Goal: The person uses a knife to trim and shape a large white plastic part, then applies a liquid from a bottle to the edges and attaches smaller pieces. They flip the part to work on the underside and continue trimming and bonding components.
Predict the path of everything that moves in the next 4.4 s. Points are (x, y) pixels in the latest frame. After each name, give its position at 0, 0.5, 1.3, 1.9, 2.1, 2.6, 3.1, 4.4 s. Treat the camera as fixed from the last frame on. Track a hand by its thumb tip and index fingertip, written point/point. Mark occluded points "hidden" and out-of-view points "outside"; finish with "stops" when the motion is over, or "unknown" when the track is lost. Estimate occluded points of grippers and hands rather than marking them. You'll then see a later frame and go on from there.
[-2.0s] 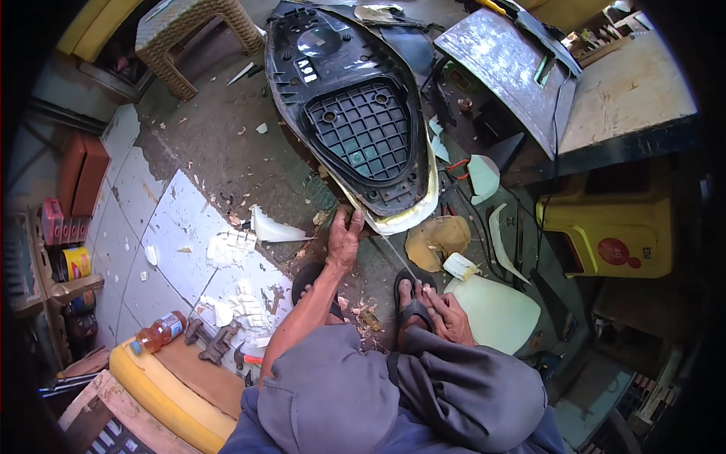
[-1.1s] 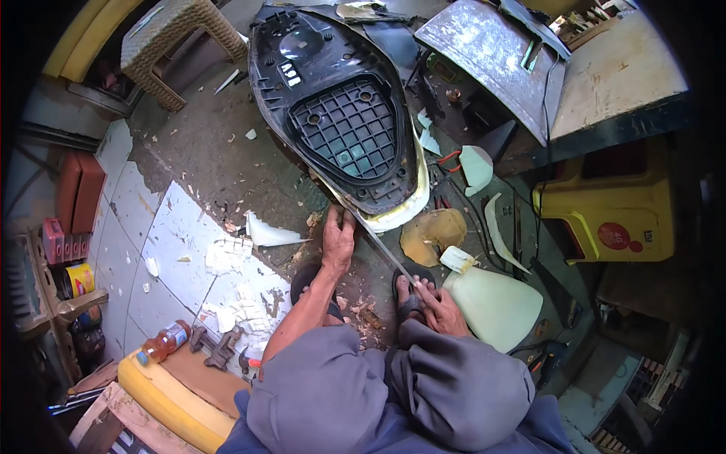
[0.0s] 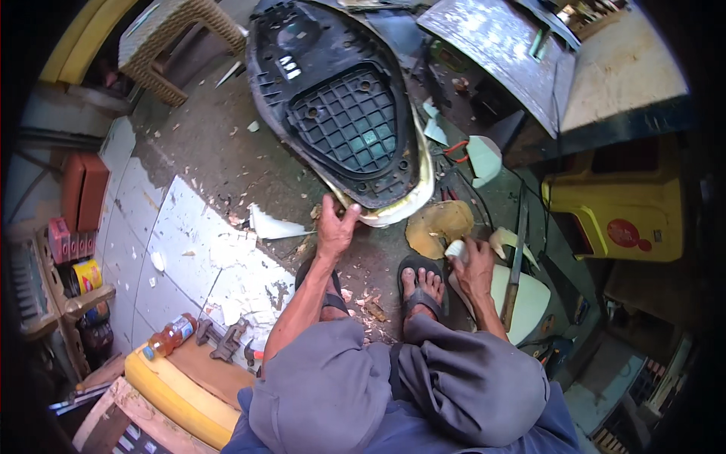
motorcycle seat with black base and white foam: (338, 111) (343, 113) (343, 113) (343, 113) (343, 113) (343, 113) (343, 113) (356, 105)
small white foam block: (457, 250) (433, 241) (389, 231) (372, 235) (368, 237) (366, 244) (470, 201) (436, 152)
bottle of amber glue with blue cap: (171, 336) (171, 336) (188, 292) (320, 259) (318, 261) (321, 266) (219, 214) (202, 183)
left hand: (357, 205)/(347, 196) (199, 322)/(198, 331) (202, 289)/(178, 285) (323, 267)/(309, 247) (322, 268)/(309, 249) (323, 272)/(309, 260) (228, 210)/(210, 201) (344, 201)/(324, 172)
right hand: (458, 259)/(469, 241) (438, 247)/(442, 229) (391, 245)/(387, 222) (370, 251)/(367, 226) (367, 254)/(364, 230) (363, 261)/(359, 247) (475, 205)/(456, 183) (426, 159)/(433, 148)

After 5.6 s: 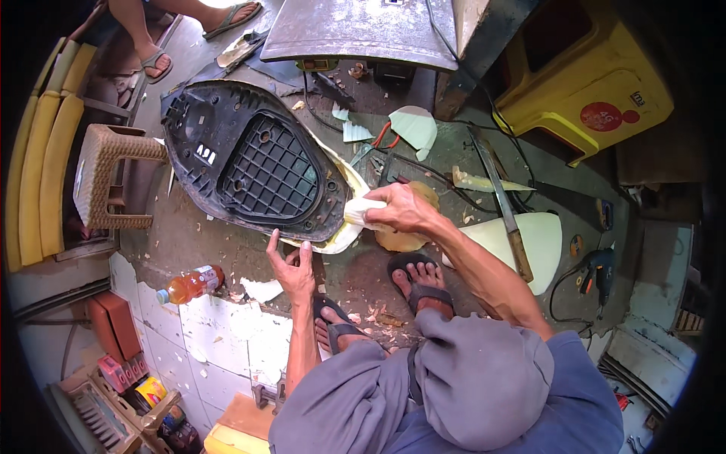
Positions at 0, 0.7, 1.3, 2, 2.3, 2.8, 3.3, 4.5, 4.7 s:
small white foam block: (363, 210) (360, 171) (384, 192) (278, 222) (285, 223) (313, 294) (372, 174) (374, 204) (370, 209)
bottle of amber glue with blue cap: (193, 285) (193, 285) (193, 285) (238, 253) (257, 260) (261, 250) (206, 269) (203, 262) (203, 261)
left hand: (308, 242)/(278, 229) (311, 241)/(279, 227) (268, 268)/(242, 265) (250, 254)/(230, 247) (265, 264)/(253, 257) (261, 258)/(251, 254) (209, 262)/(195, 261) (215, 252)/(198, 257) (216, 251)/(201, 257)
right hand: (372, 210)/(366, 200) (373, 181)/(358, 172) (386, 207)/(379, 186) (283, 232)/(272, 210) (287, 234)/(279, 211) (323, 288)/(301, 277) (372, 179)/(374, 163) (369, 203)/(378, 198) (368, 208)/(376, 210)

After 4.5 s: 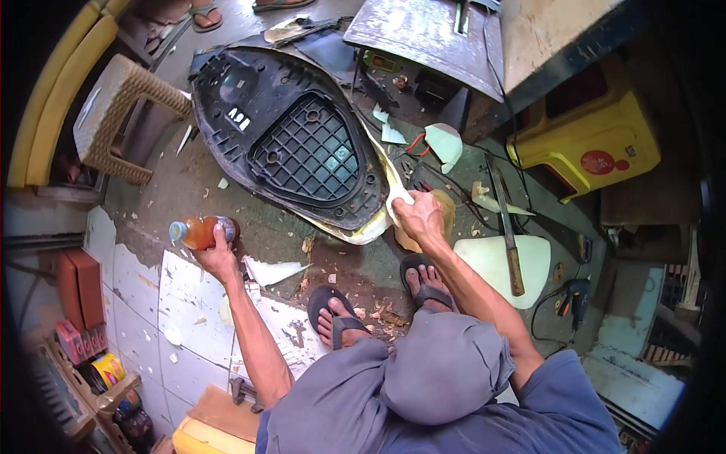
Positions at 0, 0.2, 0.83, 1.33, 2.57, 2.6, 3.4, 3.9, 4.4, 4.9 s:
motorcycle seat with black base and white foam: (293, 138) (293, 138) (293, 138) (293, 138) (293, 131) (294, 133) (324, 89) (323, 85) stops
small white foam block: (399, 203) (395, 207) (246, 193) (186, 199) (359, 147) (362, 146) (404, 144) (408, 146) (396, 154) (405, 142)
left hand: (218, 225)/(196, 228) (219, 225)/(198, 229) (226, 217)/(210, 222) (229, 215)/(214, 223) (353, 216)/(315, 198) (353, 215)/(311, 198) (369, 175)/(349, 150) (373, 169)/(354, 143) (376, 167)/(357, 140) (373, 160)/(353, 135)
right hand: (398, 200)/(401, 199) (395, 205)/(398, 210) (250, 204)/(251, 180) (197, 207)/(191, 187) (357, 153)/(353, 146) (358, 147)/(353, 140) (408, 137)/(396, 132) (407, 155)/(412, 139) (402, 170)/(407, 152) (416, 158)/(399, 134)

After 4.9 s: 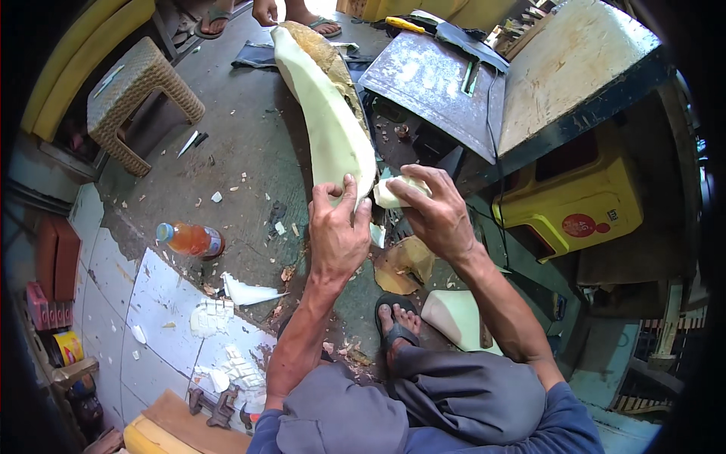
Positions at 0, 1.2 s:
motorcycle seat with black base and white foam: (330, 119) (323, 134)
small white foam block: (397, 192) (421, 223)
left hand: (364, 204)/(350, 177) (347, 194)/(330, 167)
right hand: (404, 208)/(393, 184) (438, 242)/(419, 234)

